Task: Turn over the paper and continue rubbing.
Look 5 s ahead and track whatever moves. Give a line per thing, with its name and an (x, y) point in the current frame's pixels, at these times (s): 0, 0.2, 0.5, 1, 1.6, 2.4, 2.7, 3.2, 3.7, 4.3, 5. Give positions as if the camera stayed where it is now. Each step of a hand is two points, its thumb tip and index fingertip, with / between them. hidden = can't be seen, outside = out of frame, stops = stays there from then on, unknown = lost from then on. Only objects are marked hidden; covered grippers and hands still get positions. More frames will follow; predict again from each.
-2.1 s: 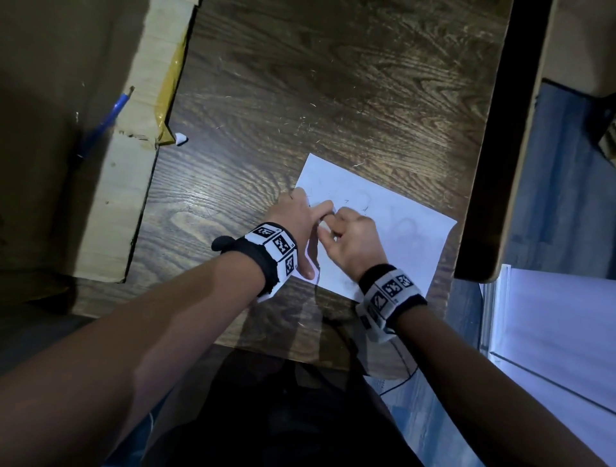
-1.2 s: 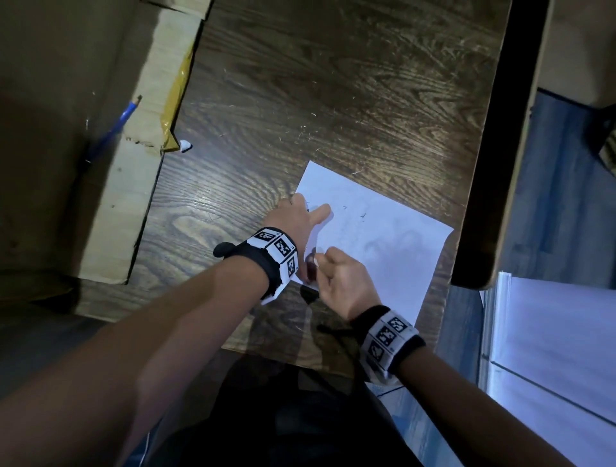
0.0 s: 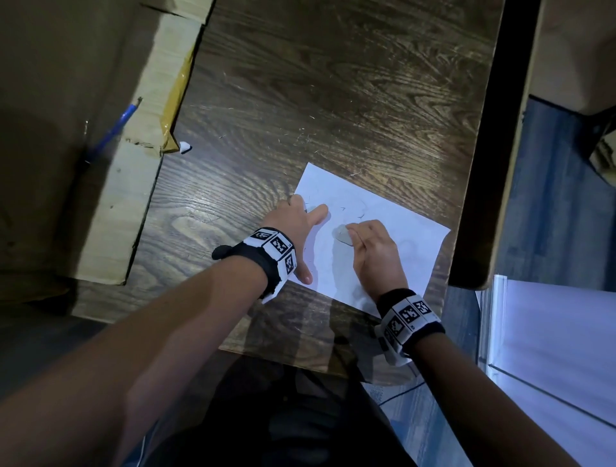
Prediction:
white eraser block: (344, 235) (344, 239) (323, 248) (315, 248) (317, 243) (316, 256) (313, 258) (328, 222) (324, 231) (328, 218) (331, 213)
left hand: (308, 285)/(313, 222) (309, 285)/(314, 222) (310, 287)/(313, 224) (306, 276)/(312, 221) (307, 278)/(313, 220) (305, 275)/(310, 215) (301, 271)/(310, 213) (306, 282)/(309, 217) (306, 280)/(310, 214) (305, 281)/(309, 216) (311, 281)/(310, 215)
right hand: (361, 238)/(348, 232) (338, 245)/(345, 236) (321, 253)/(326, 246) (313, 254)/(316, 258) (314, 248)/(322, 256) (316, 258)/(323, 268) (307, 259)/(319, 274) (327, 223)/(339, 237) (321, 232)/(336, 249) (327, 216)/(342, 231) (329, 215)/(344, 232)

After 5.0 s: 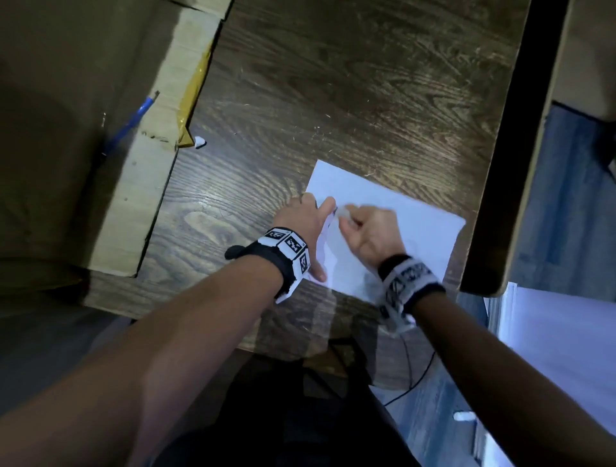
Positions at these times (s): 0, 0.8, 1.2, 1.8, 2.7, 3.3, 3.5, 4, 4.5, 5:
white eraser block: (344, 214) (346, 208) (346, 207) (333, 239) (318, 227) (330, 186) (323, 222) (329, 183) (329, 180) (325, 205)
left hand: (321, 281)/(322, 215) (328, 281)/(339, 189) (329, 280)/(338, 188) (332, 281)/(337, 187) (306, 260)/(318, 175) (308, 260)/(318, 174) (308, 257)/(318, 171) stops
right hand: (341, 215)/(356, 233) (343, 209)/(356, 226) (344, 205)/(358, 225) (333, 244)/(340, 258) (320, 230)/(334, 245) (329, 189)/(340, 206) (324, 224)/(338, 239) (327, 188)/(337, 201) (329, 183)/(337, 199) (323, 206)/(337, 225)

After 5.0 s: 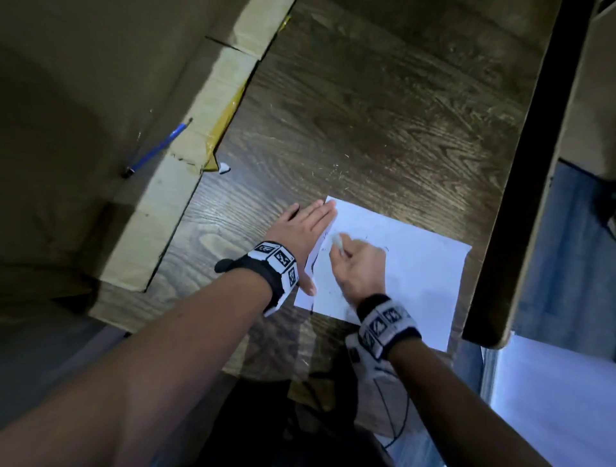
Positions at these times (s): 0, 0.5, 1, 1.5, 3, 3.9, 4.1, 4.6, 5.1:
white eraser block: (338, 241) (339, 224) (338, 230) (330, 247) (364, 252) (347, 254) (357, 222) (344, 253) (344, 257)
left hand: (315, 290)/(331, 206) (315, 291)/(332, 206) (315, 293)/(331, 205) (315, 292)/(330, 203) (349, 281)/(357, 216) (340, 275)/(354, 208) (347, 284)/(353, 208) (340, 274)/(352, 204) (344, 275)/(354, 203)
right hand: (336, 242)/(348, 262) (337, 227)/(345, 244) (335, 232)/(342, 249) (329, 247)/(343, 267) (365, 251)/(369, 261) (346, 258)/(354, 274) (355, 224)/(362, 243) (344, 256)/(352, 271) (345, 260)/(355, 275)

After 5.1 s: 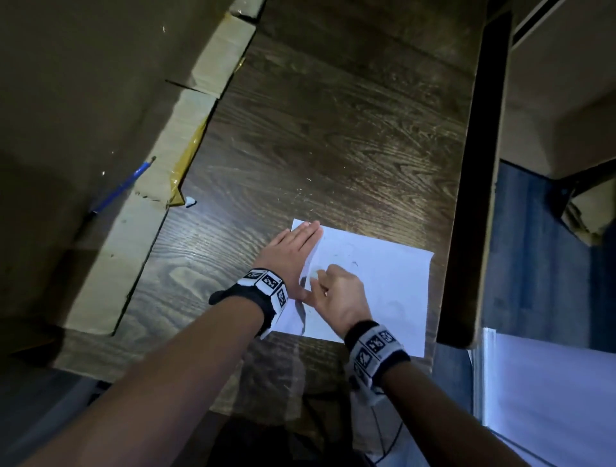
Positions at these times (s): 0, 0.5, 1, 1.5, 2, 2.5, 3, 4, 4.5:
white sheet of paper: (352, 285) (352, 285) (352, 285) (352, 285) (352, 285) (339, 284) (327, 279) stops
white eraser block: (315, 276) (322, 247) (315, 262) (321, 279) (347, 268) (324, 265) (315, 266) (308, 280) (316, 248)
left hand: (317, 294)/(319, 223) (321, 302)/(320, 227) (317, 290)/(321, 224) (324, 302)/(317, 223) (303, 293)/(298, 218) (294, 248)/(280, 212) (305, 310)/(308, 232) (303, 316)/(306, 232) (304, 318)/(308, 232)
right hand: (316, 279)/(326, 293) (322, 251)/(327, 265) (316, 264)/(323, 279) (320, 280)/(330, 298) (348, 269)/(346, 265) (326, 267)/(325, 259) (315, 269)/(325, 288) (308, 284)/(318, 298) (314, 250)/(325, 266)

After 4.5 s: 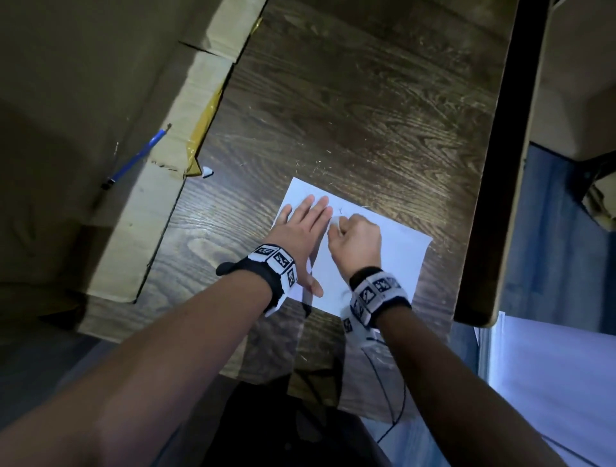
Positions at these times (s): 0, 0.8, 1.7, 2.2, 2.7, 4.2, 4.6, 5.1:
white sheet of paper: (346, 254) (346, 254) (334, 266) (329, 264) stops
white eraser block: (336, 222) (334, 238) (354, 253) (341, 243) (341, 239) (322, 273) (322, 278) hidden
left hand: (322, 292)/(327, 206) (327, 296)/(324, 202) (322, 276)/(341, 223) (329, 256)/(341, 225) (327, 248)/(337, 226) (309, 298)/(346, 228) stops
right hand: (334, 225)/(345, 241) (334, 240)/(342, 256) (358, 259)/(349, 253) (342, 246)/(341, 237) (341, 240)/(341, 245) (325, 275)/(342, 288) (326, 279)/(345, 293) (334, 257)/(345, 278)

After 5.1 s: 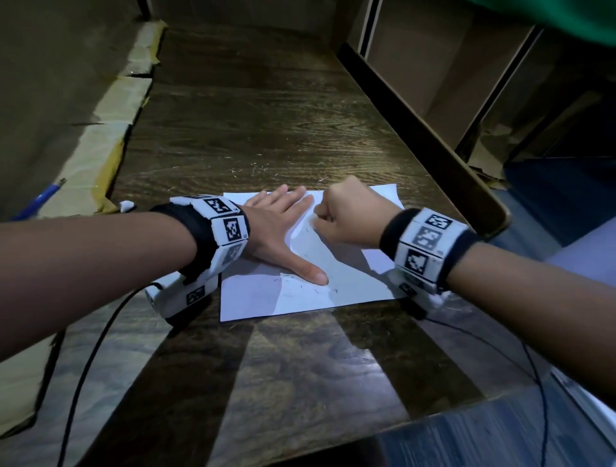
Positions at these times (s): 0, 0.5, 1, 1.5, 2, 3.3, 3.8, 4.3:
white sheet of paper: (320, 246) (320, 246) (320, 246) (320, 246) (312, 239) (322, 265) stops
left hand: (321, 279)/(312, 194) (320, 279)/(312, 195) (321, 279)/(314, 195) (323, 282)/(314, 197) (283, 261)/(288, 189) (268, 294)/(264, 208) stops
right hand: (321, 217)/(347, 224) (324, 218)/(347, 223) (327, 246)/(355, 251) (334, 265)/(368, 268) (336, 234)/(365, 244) (270, 245)/(304, 251) (269, 238)/(295, 245) (266, 244)/(295, 250)

